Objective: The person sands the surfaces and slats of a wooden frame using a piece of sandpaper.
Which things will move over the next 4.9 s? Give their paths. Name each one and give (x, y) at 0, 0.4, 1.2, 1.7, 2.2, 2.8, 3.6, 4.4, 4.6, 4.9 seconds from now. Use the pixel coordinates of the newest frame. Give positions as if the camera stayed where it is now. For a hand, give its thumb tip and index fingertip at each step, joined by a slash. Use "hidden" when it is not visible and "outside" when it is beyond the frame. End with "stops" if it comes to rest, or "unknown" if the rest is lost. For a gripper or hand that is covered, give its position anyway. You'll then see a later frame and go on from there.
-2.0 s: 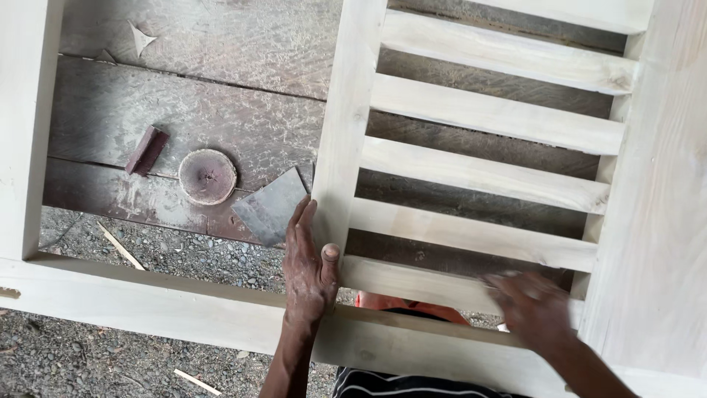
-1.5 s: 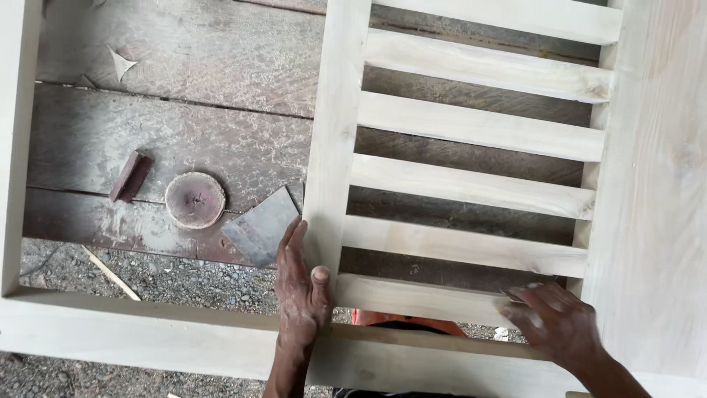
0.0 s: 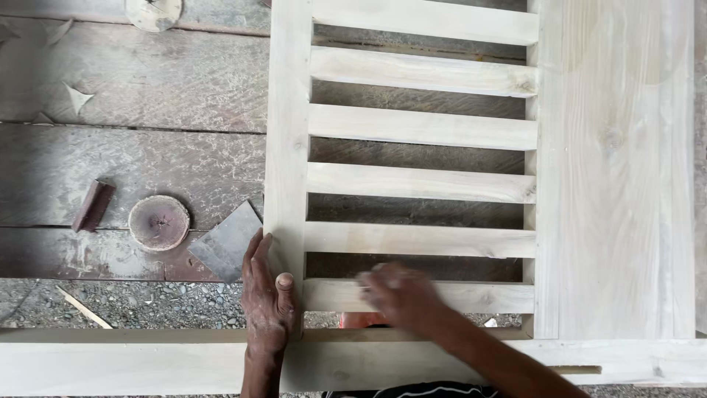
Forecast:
small folded piece of sandpaper: (363, 281) (357, 287) (483, 233) (411, 220) (361, 228) (399, 223) (426, 231) (309, 235) (460, 241) (317, 243)
left hand: (286, 268)/(270, 232) (289, 271)/(270, 236) (441, 327)/(433, 293) (255, 250)/(241, 234) (267, 247)/(246, 220) (267, 248)/(250, 224) (273, 247)/(251, 223) (266, 249)/(248, 226) (268, 248)/(251, 225) (275, 247)/(257, 223)
right hand: (373, 301)/(371, 280) (360, 299)/(364, 282) (486, 239)/(487, 229) (422, 254)/(419, 224) (373, 255)/(371, 230) (395, 252)/(402, 227) (415, 255)/(425, 231) (317, 247)/(323, 237) (454, 246)/(465, 233) (318, 251)/(325, 241)

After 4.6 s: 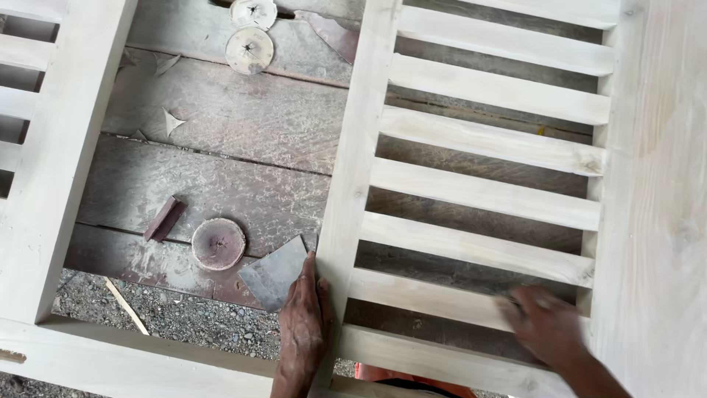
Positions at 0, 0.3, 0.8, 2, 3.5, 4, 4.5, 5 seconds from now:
small folded piece of sandpaper: (505, 300) (362, 280) (533, 299) (363, 217) (531, 255) (538, 259) (469, 238) (479, 234)
left hand: (321, 278)/(307, 253) (327, 278)/(313, 252) (415, 303)/(400, 268) (332, 223)/(316, 198) (335, 220)/(319, 200) (342, 213)/(329, 194) (336, 209)/(325, 195) (324, 212)/(317, 202)
right hand: (498, 304)/(511, 292) (362, 288)/(370, 279) (532, 304)/(537, 292) (358, 231)/(372, 218) (510, 243)/(519, 236) (535, 264)/(525, 254) (457, 238)/(457, 227) (471, 243)/(473, 229)

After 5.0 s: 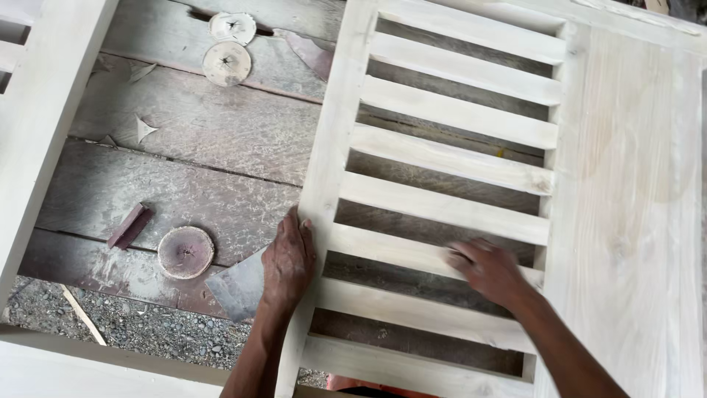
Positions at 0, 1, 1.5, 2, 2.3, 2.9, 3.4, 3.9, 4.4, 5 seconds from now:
small folded piece of sandpaper: (453, 251) (494, 218) (482, 213) (395, 198) (421, 206) (419, 201) (467, 222) (485, 220) (374, 185) (476, 213)
left hand: (306, 223)/(298, 213) (306, 220)/(298, 210) (309, 221)/(301, 210) (351, 192)/(350, 164) (339, 183)/(323, 153) (323, 170)/(316, 161) (321, 169)/(316, 170) (320, 169)/(319, 168) (318, 165)/(317, 165) (377, 116)/(357, 80)
right hand: (446, 259)/(447, 247) (467, 217)/(481, 198) (468, 221)/(485, 204) (387, 212)/(403, 203) (411, 213)/(425, 207) (410, 205)/(424, 203) (451, 217)/(465, 210) (471, 227)/(484, 209) (364, 198)/(382, 194) (471, 215)/(481, 215)

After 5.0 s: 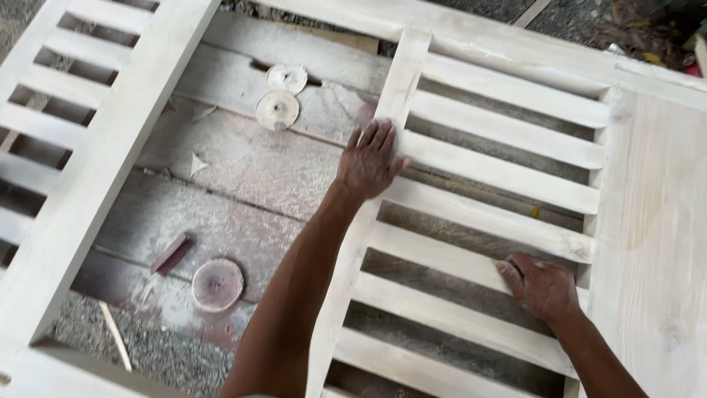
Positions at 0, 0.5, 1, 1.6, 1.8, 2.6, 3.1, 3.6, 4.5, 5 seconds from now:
small folded piece of sandpaper: (509, 266) (424, 242) (465, 251) (462, 255) (460, 250) (539, 244) (401, 199) (449, 203) (460, 201) (392, 180)
left hand: (409, 166)/(391, 132) (415, 201)/(398, 160) (399, 207)/(383, 164) (402, 199)/(386, 163) (396, 194)/(384, 161) (362, 174)/(350, 171) (363, 176)/(349, 171) (364, 175)/(354, 178) (365, 172)/(356, 175) (359, 170)/(352, 173)
right hand: (504, 268)/(516, 268) (413, 256)/(434, 256) (456, 254)/(472, 246) (452, 257)/(466, 255) (454, 255)/(467, 253) (542, 261)/(537, 243) (393, 192)/(410, 193) (436, 213)/(458, 197) (447, 209)/(467, 198) (388, 187)/(398, 181)

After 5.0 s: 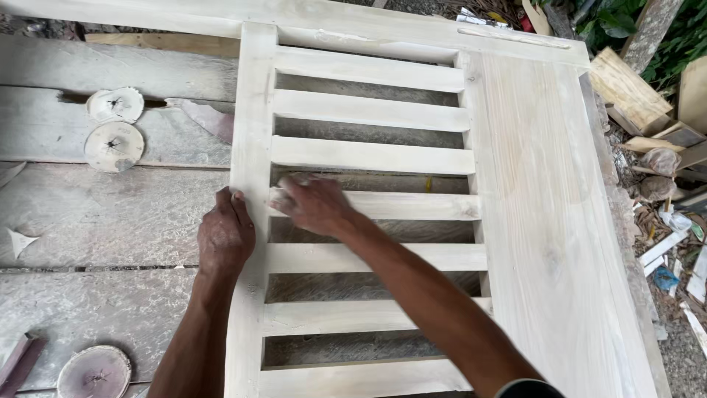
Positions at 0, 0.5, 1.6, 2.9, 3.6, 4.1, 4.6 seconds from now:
small folded piece of sandpaper: (282, 195) (289, 200) (399, 200) (304, 202) (287, 198) (435, 211) (378, 204)
left hand: (238, 195)/(234, 198) (240, 202)/(236, 204) (287, 308)/(270, 259) (255, 239)/(227, 222) (272, 214)/(261, 187) (304, 170)/(286, 147) (272, 164)/(250, 133)
right hand: (279, 204)/(290, 193) (286, 212)/(309, 208) (389, 203)/(402, 193) (302, 212)/(312, 201) (288, 209)/(301, 199) (422, 209)/(431, 200) (372, 213)/(379, 206)

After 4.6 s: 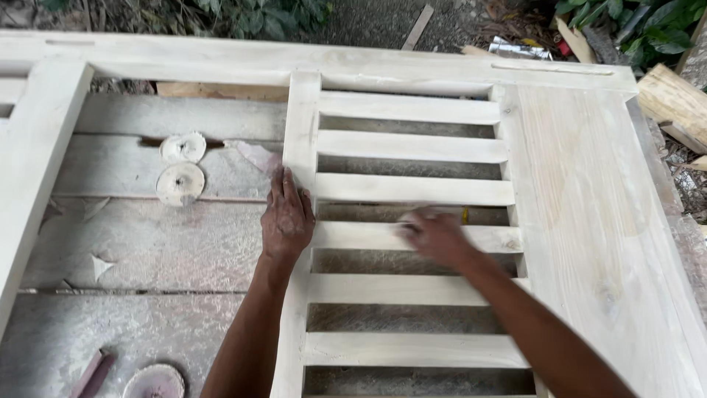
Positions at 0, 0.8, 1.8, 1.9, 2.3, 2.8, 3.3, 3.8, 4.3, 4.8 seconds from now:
small folded piece of sandpaper: (408, 223) (463, 190) (359, 181) (323, 180) (430, 180) (465, 188) (432, 176) (340, 183) (329, 177) (394, 174)
left hand: (305, 190)/(285, 164) (289, 199)/(276, 190) (290, 197)/(281, 190) (290, 197)/(282, 192) (291, 202)/(283, 200) (286, 198)/(282, 197) (288, 200)/(277, 192) (293, 201)/(282, 192) (292, 196)/(285, 192) (286, 197)/(279, 192)
right hand: (402, 233)/(408, 226) (460, 193)/(463, 188) (346, 193)/(368, 167) (318, 193)/(338, 178) (418, 190)/(432, 186) (439, 180)/(453, 166) (423, 184)/(433, 168) (338, 197)/(349, 176) (333, 177)/(342, 165) (383, 191)/(396, 156)

